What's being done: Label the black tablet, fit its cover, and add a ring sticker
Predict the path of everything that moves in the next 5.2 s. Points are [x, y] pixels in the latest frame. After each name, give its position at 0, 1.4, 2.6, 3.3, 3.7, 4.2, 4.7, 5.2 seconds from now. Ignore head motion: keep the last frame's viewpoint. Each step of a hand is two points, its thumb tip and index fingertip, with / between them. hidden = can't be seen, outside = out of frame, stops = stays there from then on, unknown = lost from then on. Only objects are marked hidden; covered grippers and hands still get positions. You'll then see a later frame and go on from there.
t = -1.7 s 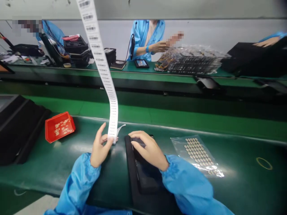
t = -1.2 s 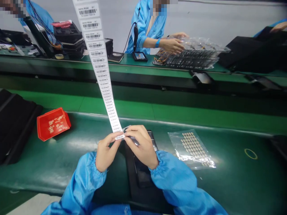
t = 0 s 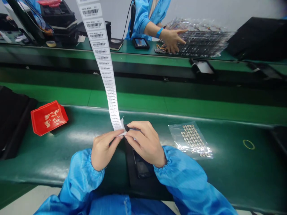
black tablet: [143, 159] [145, 144] [180, 148] [141, 158] stops
white barcode label strip: [108, 78] [94, 108] stops
small barcode label: [123, 134] [155, 172] hidden hidden hidden hidden hidden hidden
flat black cover pad: [134, 168] [134, 168] [148, 154] [134, 156] stops
small black putty-like piece: [106, 141] [106, 141] [106, 141] [108, 140] [119, 145] [125, 143] [131, 141] [132, 138]
left hand: [122, 137]/[124, 131] [145, 180]/[151, 172] [129, 153]/[125, 138] [108, 142]/[110, 140] [121, 145]/[124, 143] [135, 164]/[130, 171] [128, 156]/[124, 142] [130, 154]/[131, 143]
right hand: [128, 134]/[127, 137] [164, 169]/[163, 168] [191, 151]/[184, 138] [160, 156]/[163, 144] [149, 167]/[149, 153] [135, 166]/[131, 166] [132, 140]/[130, 138] [134, 137]/[131, 135]

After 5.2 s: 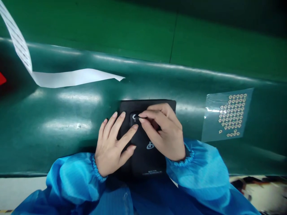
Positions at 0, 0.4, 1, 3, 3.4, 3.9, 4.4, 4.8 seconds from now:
small black putty-like piece: [138, 117] [132, 115] [136, 117] hidden [116, 118] [120, 120] [133, 116] [123, 113]
small ring sticker: hidden hidden hidden [208, 108] [196, 110] [198, 112] [159, 131] [154, 131]
left hand: [133, 142]/[136, 126] [133, 142]/[136, 126] [134, 142]/[136, 125] [109, 105]/[126, 108] [113, 110]/[128, 108] [123, 120]/[122, 119] [132, 120]/[137, 121] [140, 118]/[138, 119]
right hand: [143, 118]/[139, 116] [138, 116]/[134, 117] [139, 117]/[135, 118] [216, 112]/[208, 110] [194, 112]/[198, 110] [197, 113]/[204, 113] [160, 131]/[160, 133] [156, 130]/[155, 133]

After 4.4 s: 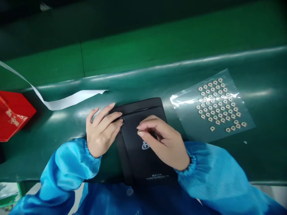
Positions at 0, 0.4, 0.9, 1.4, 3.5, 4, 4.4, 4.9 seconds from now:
small black putty-like piece: [122, 121] [111, 119] [94, 115] [84, 126] hidden [93, 120] stops
small ring sticker: [138, 130] [135, 131] [134, 129] [133, 129] hidden [123, 121] stops
left hand: [119, 124]/[122, 124] [126, 121]/[125, 122] [86, 113]/[89, 117] [71, 133]/[75, 132] unknown
right hand: [140, 130]/[138, 132] [138, 129]/[135, 132] [137, 130]/[133, 131] [136, 131]/[131, 133] [132, 145]/[121, 149] [124, 118]/[121, 121] [143, 136]/[132, 123] [150, 180]/[146, 167]

